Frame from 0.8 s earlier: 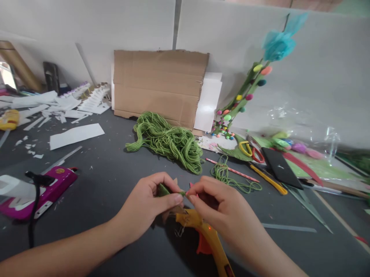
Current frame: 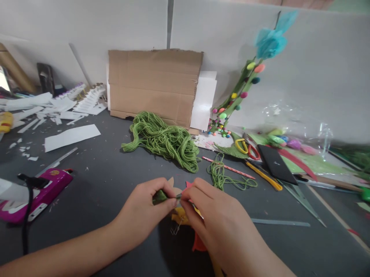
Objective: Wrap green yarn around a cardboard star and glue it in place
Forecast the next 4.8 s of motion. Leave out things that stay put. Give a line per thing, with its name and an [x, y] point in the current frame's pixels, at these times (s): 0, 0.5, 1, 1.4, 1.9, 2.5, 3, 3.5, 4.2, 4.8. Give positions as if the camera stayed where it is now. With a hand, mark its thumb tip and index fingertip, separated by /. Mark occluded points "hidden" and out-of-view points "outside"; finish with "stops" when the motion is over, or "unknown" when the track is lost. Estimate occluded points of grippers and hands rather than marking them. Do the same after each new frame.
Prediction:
cardboard star wrapped in green yarn: [164, 198] [163, 197] [170, 218] [163, 200] [167, 202] [169, 210] [163, 196] [168, 209] [165, 197] [166, 200]
left hand: [174, 200]/[174, 204] [178, 198]/[174, 200] [181, 227]/[180, 229] [178, 198]/[176, 202] [182, 204]/[174, 204] [180, 218]/[179, 221] [179, 195]/[172, 195] [183, 211]/[175, 207] [179, 202]/[170, 198] [181, 203]/[170, 196]
right hand: [186, 198]/[184, 208] [185, 193]/[186, 206] [188, 211]/[192, 226] [190, 197]/[187, 208] [190, 198]/[188, 212] [190, 212]/[187, 217] [187, 193]/[183, 205] [186, 204]/[191, 215] [193, 202]/[185, 208] [183, 198]/[189, 209]

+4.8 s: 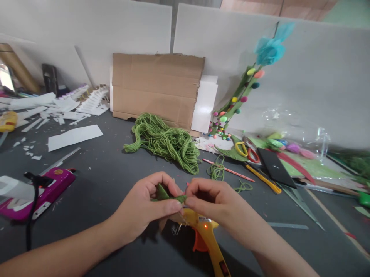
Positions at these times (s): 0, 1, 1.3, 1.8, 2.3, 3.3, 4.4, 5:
cardboard star wrapped in green yarn: [170, 200] [166, 195] [167, 194] [169, 191] [173, 209] [171, 201] [165, 193] [166, 193]
left hand: [184, 203]/[174, 196] [178, 196]/[167, 190] [178, 195]/[170, 185] [183, 192]/[179, 192] [186, 216]/[180, 214] [185, 204]/[177, 205] [179, 194]/[175, 199] [181, 194]/[175, 197]
right hand: [186, 198]/[192, 208] [186, 195]/[186, 207] [181, 189]/[182, 190] [184, 185]/[185, 188] [188, 208]/[191, 215] [187, 200]/[191, 209] [189, 197]/[183, 207] [188, 197]/[186, 210]

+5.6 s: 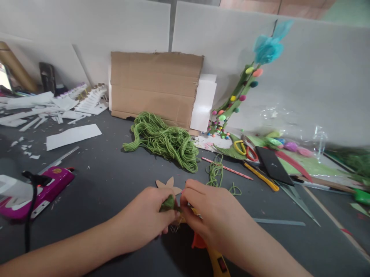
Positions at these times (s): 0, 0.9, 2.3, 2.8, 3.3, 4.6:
cardboard star wrapped in green yarn: [169, 205] [171, 205] [174, 213] [165, 187] [168, 198] [161, 184]
left hand: [175, 211]/[174, 216] [179, 211]/[176, 214] [176, 217]/[177, 224] [175, 188]/[172, 191] [181, 203]/[174, 203] [170, 176]/[161, 180]
right hand: [184, 201]/[186, 210] [187, 200]/[186, 208] [186, 203]/[189, 214] [185, 192]/[182, 203] [185, 196]/[183, 205] [183, 192]/[178, 197]

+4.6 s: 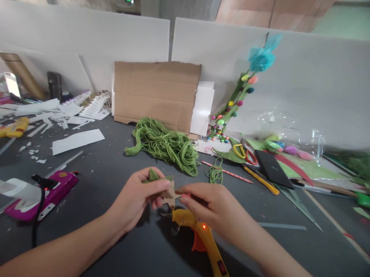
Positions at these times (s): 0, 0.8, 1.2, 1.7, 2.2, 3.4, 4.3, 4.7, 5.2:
cardboard star wrapped in green yarn: [162, 187] [198, 183] [204, 191] [208, 210] [198, 203] [201, 208] [201, 196] [204, 212] [196, 191]
loose strand of green yarn: [216, 174] [257, 184] [248, 180] [241, 179] [237, 179] [237, 180] [235, 179] stops
left hand: [170, 179]/[162, 183] [213, 180]/[201, 184] [216, 192]/[204, 191] [221, 220]/[212, 217] [205, 204]/[201, 216] [203, 209]/[198, 219] [213, 200]/[205, 200] [207, 217]/[209, 227] [207, 193]/[201, 196]
right hand: [183, 194]/[178, 199] [213, 182]/[203, 178] [215, 195]/[211, 200] [220, 211]/[217, 220] [217, 204]/[217, 214] [216, 207]/[222, 219] [217, 199]/[210, 210] [215, 211]/[217, 220] [215, 202]/[209, 210]

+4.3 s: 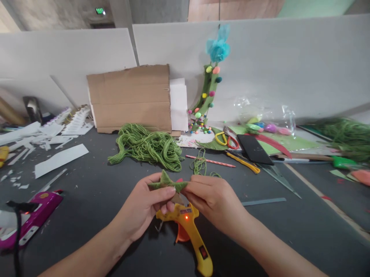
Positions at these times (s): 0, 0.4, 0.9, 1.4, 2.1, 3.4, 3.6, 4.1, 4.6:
cardboard star wrapped in green yarn: [169, 187] [177, 202] [167, 183] [173, 191] [167, 184] [168, 183] [168, 180] [176, 193] [169, 188]
left hand: [178, 188]/[172, 190] [181, 206]/[181, 215] [176, 184]/[172, 188] [180, 197]/[174, 198] [177, 186]/[172, 191] [174, 185]/[172, 191] [174, 181]/[170, 185] [181, 196]/[175, 198] [173, 191]/[169, 199]
right hand: [183, 188]/[182, 199] [188, 199]/[190, 207] [184, 191]/[181, 199] [184, 190]/[181, 198] [184, 193]/[180, 200] [184, 191]/[181, 200] [183, 194]/[185, 204] [183, 194]/[188, 206] [183, 191]/[183, 202]

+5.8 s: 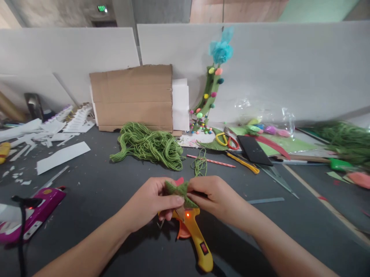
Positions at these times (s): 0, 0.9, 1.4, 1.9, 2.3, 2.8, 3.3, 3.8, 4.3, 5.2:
cardboard star wrapped in green yarn: [179, 193] [171, 181] [171, 182] [164, 179] [144, 160] [169, 176] [154, 171] [167, 185] [156, 177] [153, 178]
loose strand of green yarn: [201, 165] [203, 166] [203, 166] [212, 186] [207, 176] [227, 170] [198, 177] [208, 170] [202, 174] [202, 174]
yellow hot glue gun with orange trigger: [188, 221] [188, 221] [188, 221] [188, 221] [188, 221] [188, 221] [188, 221] [188, 221] [188, 221] [209, 195]
left hand: [185, 199]/[179, 200] [179, 183]/[178, 180] [177, 178]/[173, 182] [171, 172]/[165, 172] [153, 154]/[148, 156] [174, 170]/[167, 170] [159, 167]/[155, 169] [173, 183]/[168, 184] [161, 171]/[157, 172] [159, 174]/[154, 171]
right hand: [187, 192]/[193, 205] [185, 192]/[179, 192] [186, 192]/[176, 190] [198, 175]/[198, 180] [224, 154]/[224, 159] [185, 183]/[179, 173] [198, 172]/[190, 171] [181, 186]/[180, 186] [192, 199]/[206, 211] [197, 205]/[195, 205]

